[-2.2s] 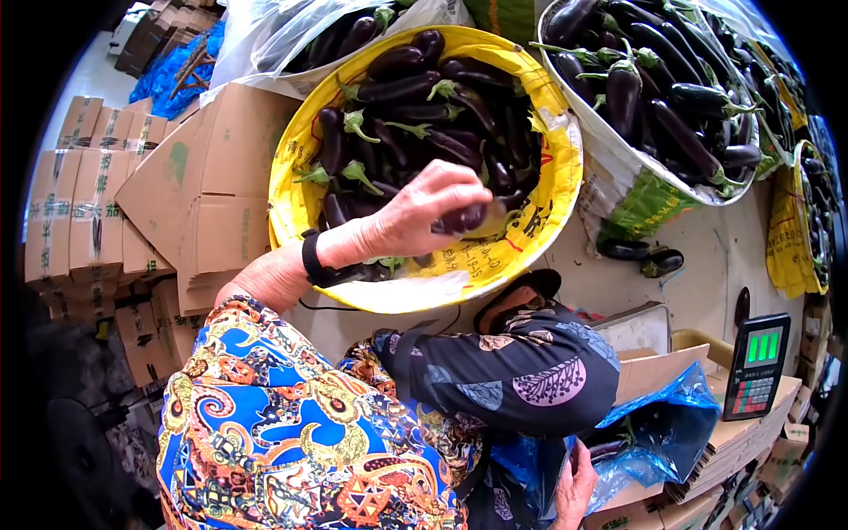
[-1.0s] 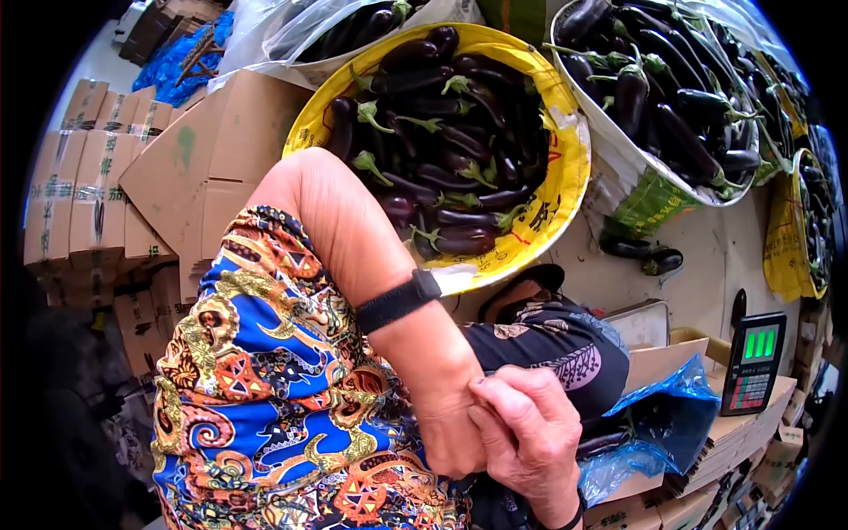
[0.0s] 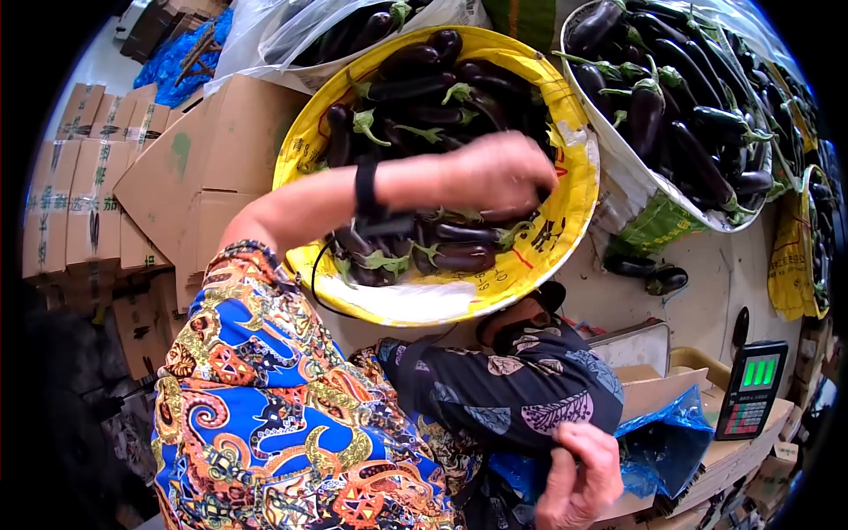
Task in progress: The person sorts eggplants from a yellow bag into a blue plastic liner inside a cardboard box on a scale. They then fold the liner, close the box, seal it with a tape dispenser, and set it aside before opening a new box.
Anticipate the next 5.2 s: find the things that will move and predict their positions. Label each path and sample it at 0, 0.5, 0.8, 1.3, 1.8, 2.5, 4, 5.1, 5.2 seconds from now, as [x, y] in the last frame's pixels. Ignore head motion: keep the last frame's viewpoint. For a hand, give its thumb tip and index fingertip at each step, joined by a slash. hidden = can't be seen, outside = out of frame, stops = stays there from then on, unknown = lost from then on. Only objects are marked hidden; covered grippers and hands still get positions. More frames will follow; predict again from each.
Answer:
plump purple eggplant with a scar: [488, 109] [486, 123] [521, 177] [653, 328] [688, 380] [643, 444] outside outside outside
slender purple eggplant with a long stem: [468, 156] [468, 156] [468, 156] [468, 156] [468, 156] [511, 178] hidden hidden hidden
left hand: [529, 197]/[550, 188] [466, 132]/[458, 114] [482, 189]/[488, 177] [600, 328]/[606, 316] [432, 149]/[455, 124] [495, 210]/[488, 193] unknown
right hand: [569, 442]/[572, 428] [630, 436]/[627, 425] [635, 416]/[631, 411] [665, 356]/[681, 310] [713, 401]/[708, 357] [674, 454]/[664, 408] outside/[623, 507] outside outside

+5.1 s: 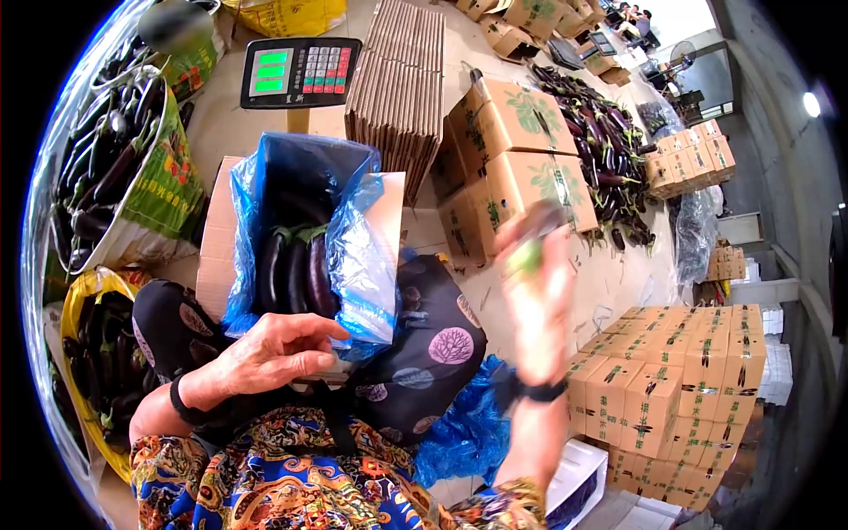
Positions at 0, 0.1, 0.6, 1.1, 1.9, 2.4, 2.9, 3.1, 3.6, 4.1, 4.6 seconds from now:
plump purple eggplant with a scar: [537, 232] [626, 178] hidden hidden hidden hidden hidden hidden hidden hidden hidden
large curved dark eggplant: [88, 392] [88, 392] [88, 392] [88, 392] [94, 381] [98, 373] [109, 281] [169, 254] [304, 244] [299, 225] [304, 231]
left hand: [333, 360]/[343, 337] [330, 354]/[339, 328] [182, 443]/[194, 416] [122, 407]/[116, 400] [92, 341]/[77, 328] [95, 391]/[87, 382] [80, 298]/[86, 252] [129, 230]/[149, 174] [332, 197]/[304, 182] [250, 203]/[256, 195] [201, 236]/[212, 227]
right hand: [570, 232]/[532, 214] [642, 201]/[599, 194] [328, 328]/[320, 307] [331, 349]/[321, 345] [294, 347]/[291, 327] [337, 294]/[339, 279] [403, 266]/[408, 253] [380, 250]/[381, 238] [286, 262]/[308, 236] [286, 234]/[314, 235] [336, 255]/[329, 231]

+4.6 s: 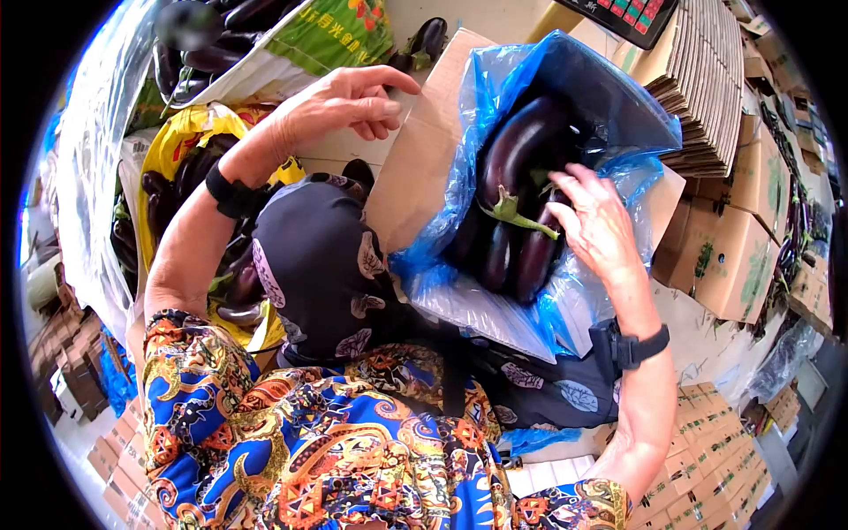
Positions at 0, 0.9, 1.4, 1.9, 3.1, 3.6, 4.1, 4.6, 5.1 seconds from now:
slim reddish-purple eggplant: [538, 254] [545, 236] [551, 237] [615, 267] hidden hidden hidden hidden hidden
left hand: [396, 107]/[411, 100] [351, 171]/[362, 161] [355, 186]/[362, 177] [360, 185]/[371, 178] [348, 183]/[355, 169] [252, 227]/[263, 216] [237, 259]/[235, 251] [269, 237]/[263, 222] [196, 241]/[188, 220]
right hand: [557, 207]/[559, 175] [562, 185]/[586, 185] [576, 195]/[604, 199] [695, 256]/[674, 267] [817, 327]/[802, 307] [597, 267]/[601, 227] [543, 275]/[552, 260] [526, 287]/[537, 270] [525, 275]/[533, 255]

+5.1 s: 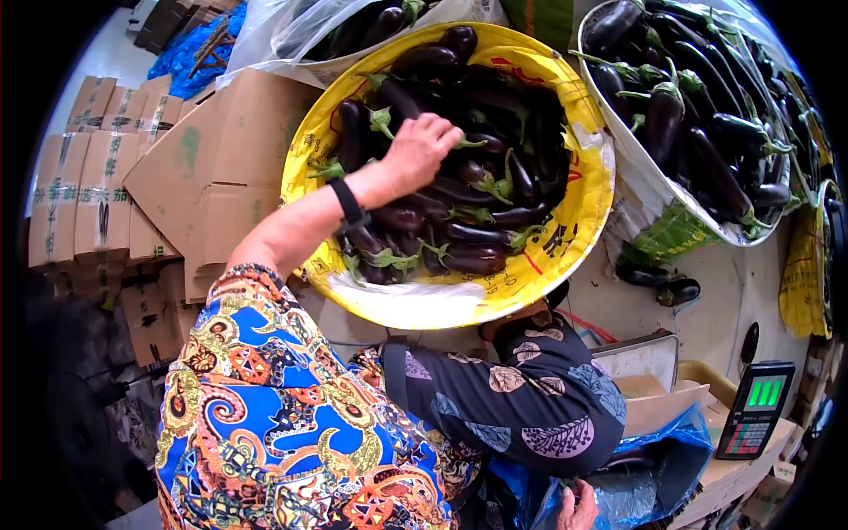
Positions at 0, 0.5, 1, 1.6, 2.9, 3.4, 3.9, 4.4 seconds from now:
long purple eggplant: [401, 102] [487, 119] [690, 521] [620, 499] [632, 493] [641, 486] stops
left hand: [435, 152]/[457, 133] [476, 127]/[502, 95] [760, 472]/[751, 455] [637, 460]/[655, 450] [622, 488]/[647, 479] [622, 490]/[634, 482] [648, 474]/[661, 466] [660, 446]/[671, 440]
right hand: [570, 491]/[579, 482] [599, 496]/[608, 488] outside/[653, 513] [605, 490]/[624, 488] [607, 505]/[631, 501] outside/[649, 527] outside/[647, 529] [632, 525]/[642, 519]

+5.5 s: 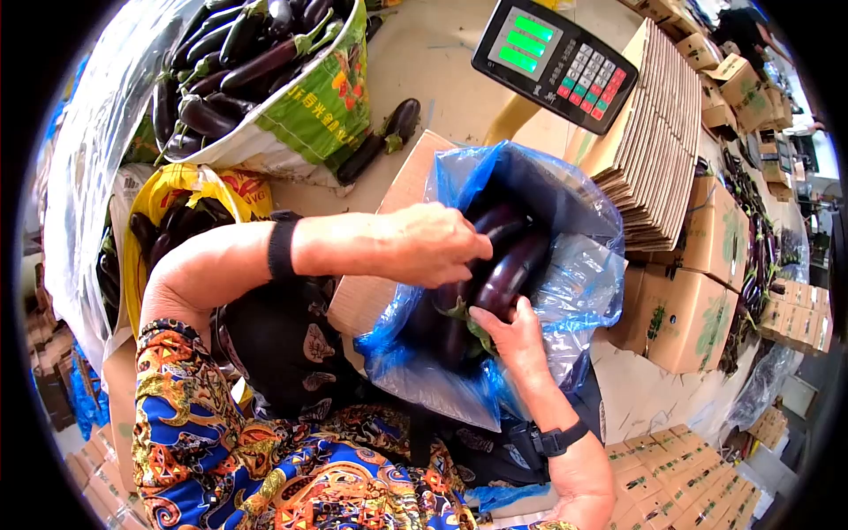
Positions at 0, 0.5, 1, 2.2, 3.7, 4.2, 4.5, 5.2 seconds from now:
long purple eggplant: [509, 278] [511, 241] [177, 211] hidden hidden [272, 273] stops
left hand: [456, 279]/[473, 254] [515, 292]/[526, 197] [175, 205]/[174, 181] [444, 216]/[459, 182] [429, 228]/[449, 194] [193, 308]/[193, 300] [209, 330]/[205, 322] [165, 326]/[170, 325]
right hand: [477, 309]/[495, 296] [446, 361]/[481, 296] [465, 356]/[474, 322] [549, 329]/[566, 300] [474, 328]/[479, 288] [471, 314]/[488, 289] [466, 337]/[480, 312] [495, 323]/[501, 297]

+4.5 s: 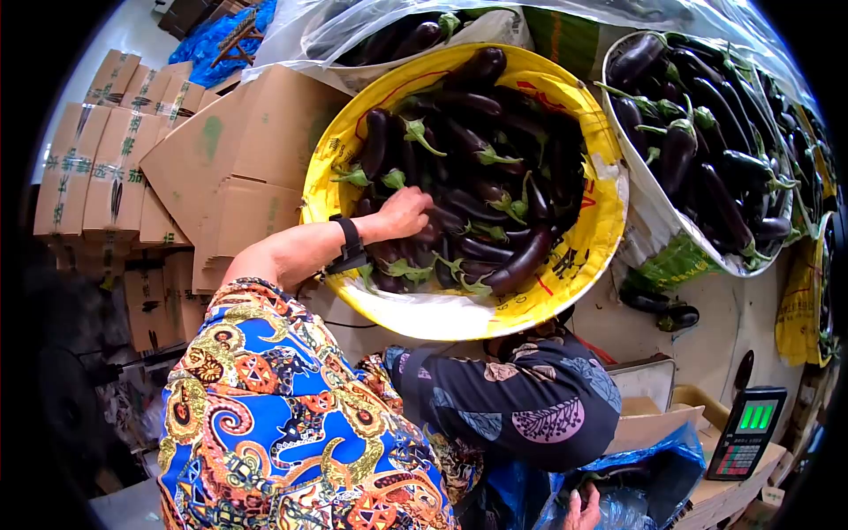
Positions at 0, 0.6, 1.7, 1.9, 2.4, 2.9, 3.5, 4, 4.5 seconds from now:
large curved dark eggplant: [620, 474] [620, 474] [620, 474] [620, 474] [620, 474] [650, 468] [638, 466] [641, 470] [639, 476]
dark purple eggplant: hidden [386, 170] [591, 495] [595, 492] [592, 495] [601, 490] [600, 480] [612, 489] [612, 489]
left hand: [421, 212]/[425, 200] [395, 153]/[396, 155] [605, 486]/[608, 490] [606, 484]/[609, 489] [601, 481]/[610, 492] [603, 471]/[605, 468] [581, 474]/[587, 472] [586, 477]/[591, 482] [586, 482]/[593, 492]
right hand: [577, 492]/[590, 483] [585, 495]/[600, 485] [585, 524]/[601, 520] [584, 524]/[601, 520] [586, 519]/[604, 515] [611, 490]/[633, 490] [602, 479]/[631, 475] outside outside

